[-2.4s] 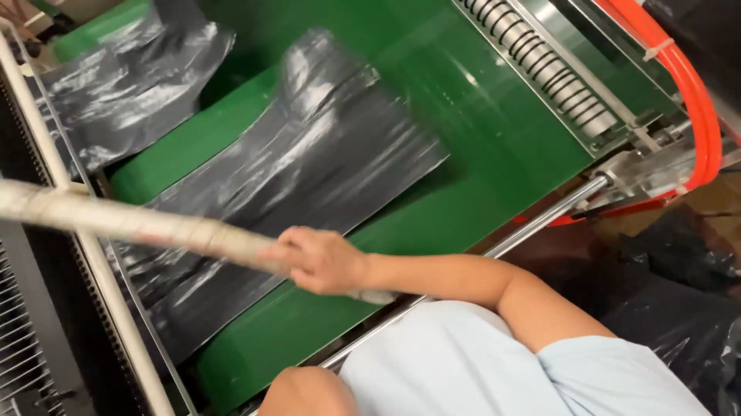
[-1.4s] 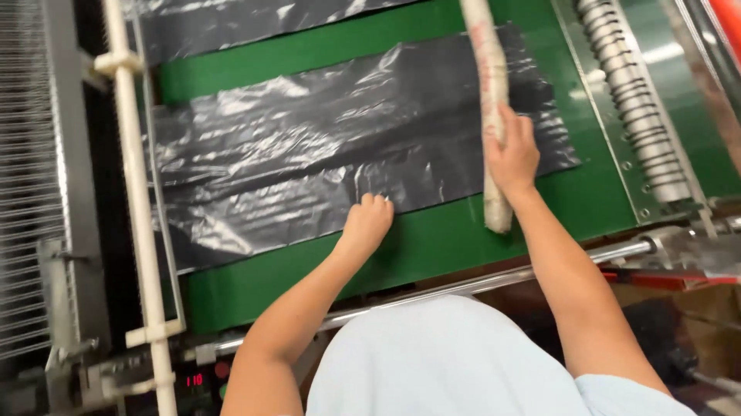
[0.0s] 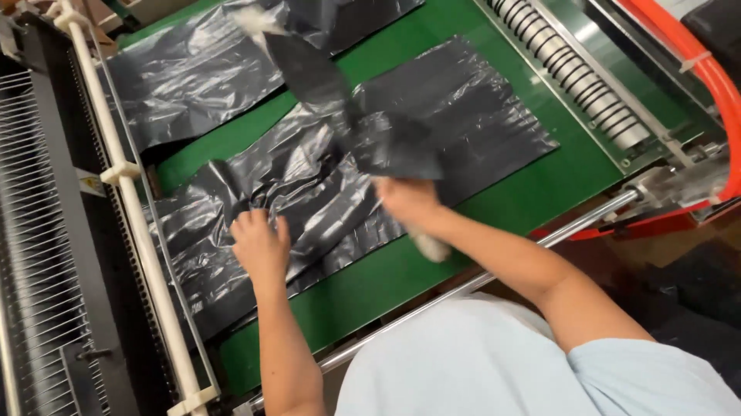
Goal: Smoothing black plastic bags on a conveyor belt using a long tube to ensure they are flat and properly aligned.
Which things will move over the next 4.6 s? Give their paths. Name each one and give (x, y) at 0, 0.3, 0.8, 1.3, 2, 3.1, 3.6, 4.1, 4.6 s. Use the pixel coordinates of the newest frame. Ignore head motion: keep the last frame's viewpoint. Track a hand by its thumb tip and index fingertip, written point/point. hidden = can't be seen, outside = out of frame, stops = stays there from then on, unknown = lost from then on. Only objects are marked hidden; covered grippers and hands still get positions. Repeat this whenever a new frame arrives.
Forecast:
long white wrapped tube with red lettering: (338, 129) (424, 87) (413, 93) (198, 194) (429, 88) (179, 171) (439, 77) (407, 91) (177, 211)
left hand: (280, 221)/(264, 217) (352, 250)/(338, 226) (356, 248)/(356, 239) (227, 230)/(223, 228) (356, 252)/(355, 239) (238, 224)/(236, 223) (362, 251)/(355, 232) (357, 247)/(357, 241) (379, 264)/(371, 253)
right hand: (382, 190)/(376, 182) (449, 156)/(448, 130) (431, 159)/(429, 125) (322, 259)/(300, 237) (450, 152)/(447, 127) (318, 246)/(298, 222) (458, 155)/(456, 128) (430, 158)/(429, 131) (303, 263)/(275, 245)

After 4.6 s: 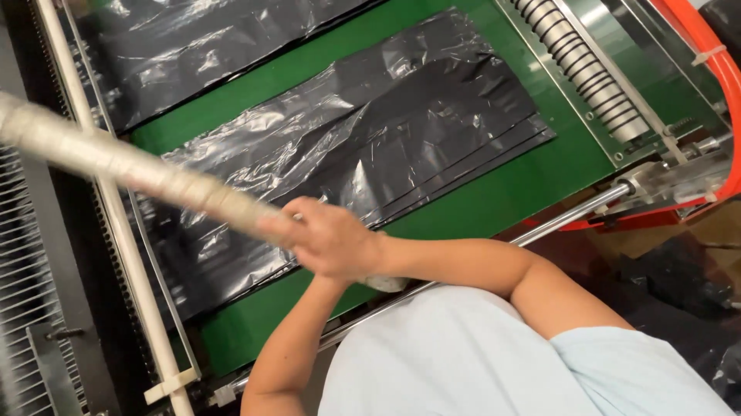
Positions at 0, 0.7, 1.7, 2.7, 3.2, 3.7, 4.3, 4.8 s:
long white wrapped tube with red lettering: (162, 180) (415, 55) (152, 180) (417, 72) (180, 128) (275, 111) (426, 52) (144, 174)
left hand: (374, 244)/(366, 233) (361, 237)/(354, 205) (203, 219)/(161, 200) (333, 236)/(316, 205) (210, 203)/(190, 193) (256, 201)/(232, 189) (318, 226)/(302, 201) (179, 217)/(151, 204)
right hand: (298, 241)/(269, 220) (443, 123)/(437, 97) (313, 245)/(289, 222) (437, 147)/(442, 115) (324, 225)/(301, 197) (358, 188)/(355, 166) (439, 133)/(440, 106) (314, 245)/(287, 222)

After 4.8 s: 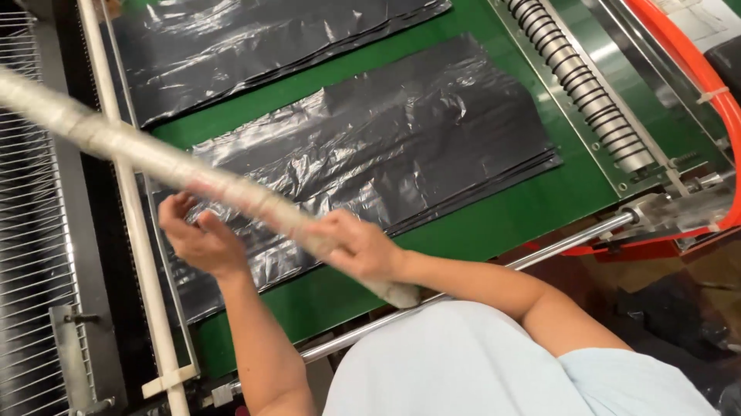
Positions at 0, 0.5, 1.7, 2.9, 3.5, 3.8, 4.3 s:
long white wrapped tube with red lettering: (179, 169) (264, 125) (345, 93) (419, 80) (168, 191) (204, 140) (433, 90)
left hand: (205, 213)/(178, 198) (266, 194)/(236, 184) (326, 196)/(298, 167) (322, 235)/(306, 209) (204, 234)/(171, 206) (250, 217)/(218, 194) (319, 226)/(299, 202)
right hand: (331, 251)/(309, 226) (353, 211)/(346, 185) (399, 182)/(388, 152) (434, 153)/(435, 127) (306, 258)/(281, 234) (322, 230)/(315, 205) (445, 168)/(448, 135)

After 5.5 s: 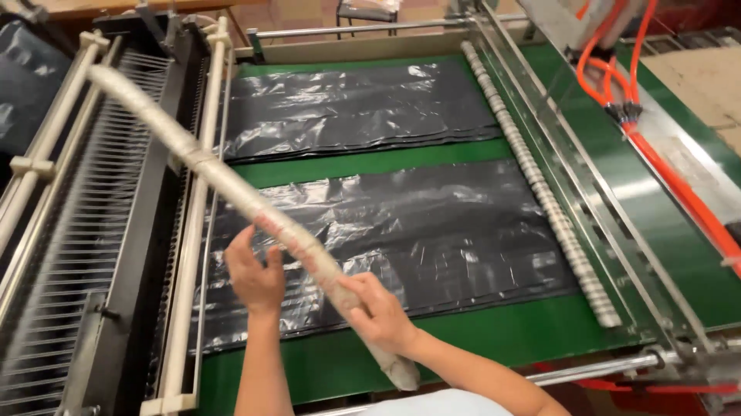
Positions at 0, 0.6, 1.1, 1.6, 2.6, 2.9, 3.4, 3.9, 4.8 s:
long white wrapped tube with red lettering: (245, 201) (306, 199) (286, 200) (279, 202) (456, 171) (511, 172) (483, 192) (489, 191) (409, 173)
left hand: (274, 249)/(251, 230) (323, 257)/(306, 236) (323, 271)/(307, 241) (319, 268)/(302, 247) (373, 301)/(372, 276) (387, 303)/(388, 305) (386, 307)/(390, 305) (391, 305)/(394, 312) (403, 323)/(394, 309)
right hand: (356, 309)/(340, 280) (377, 294)/(372, 263) (375, 303)/(370, 272) (370, 310)/(362, 278) (471, 251)/(476, 239) (510, 245)/(518, 224) (494, 251)/(504, 228) (490, 247)/(503, 217) (423, 252)/(437, 240)

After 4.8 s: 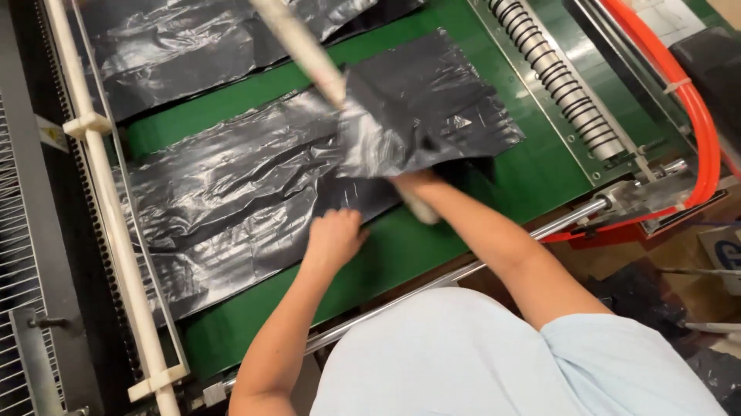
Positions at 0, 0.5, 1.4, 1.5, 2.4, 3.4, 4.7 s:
long white wrapped tube with red lettering: (326, 79) (408, 39) (227, 116) (297, 96) (401, 79) (410, 66) (182, 152)
left hand: (364, 238)/(352, 227) (352, 221)/(337, 190) (246, 187)/(215, 169) (272, 186)/(243, 171) (319, 221)/(302, 205) (302, 205)/(281, 182) (210, 196)/(174, 175)
right hand: (364, 163)/(377, 146) (425, 101)/(422, 74) (321, 212)/(316, 189) (355, 185)/(353, 166) (416, 154)/(420, 121) (429, 138)/(430, 115) (308, 233)/(291, 207)

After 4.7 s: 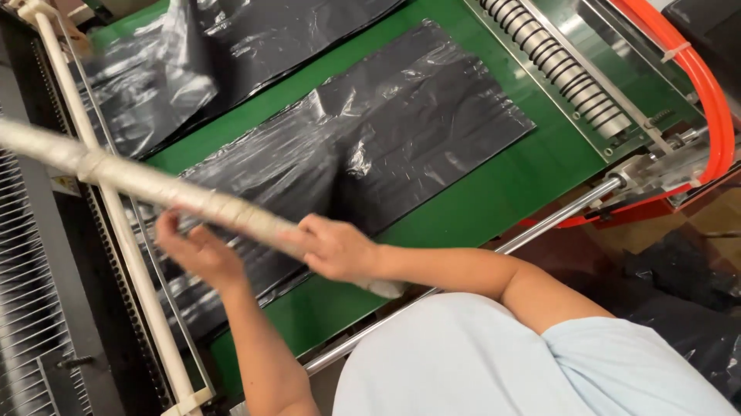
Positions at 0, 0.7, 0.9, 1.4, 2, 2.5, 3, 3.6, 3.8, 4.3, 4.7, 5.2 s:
long white wrapped tube with red lettering: (174, 193) (423, 78) (402, 76) (145, 212) (367, 70) (381, 46) (162, 182) (355, 102) (385, 76) (388, 56) (325, 86) (220, 148)
left hand: (204, 232)/(171, 214) (338, 245)/(319, 216) (349, 247)/(343, 225) (181, 232)/(166, 227) (290, 223)/(265, 205) (363, 247)/(349, 208) (185, 235)/(171, 217) (282, 215)/(256, 203) (309, 224)/(283, 204) (322, 234)/(299, 209) (251, 207)/(225, 200) (245, 215)/(216, 209)
right hand: (306, 253)/(287, 231) (436, 149)/(438, 118) (419, 150)/(420, 118) (305, 265)/(280, 243) (403, 145)/(401, 120) (407, 114)/(406, 88) (306, 257)/(284, 230) (381, 163)/(381, 142) (413, 142)/(412, 115) (437, 129)/(434, 105) (384, 166)/(378, 141) (343, 212)/(346, 198)

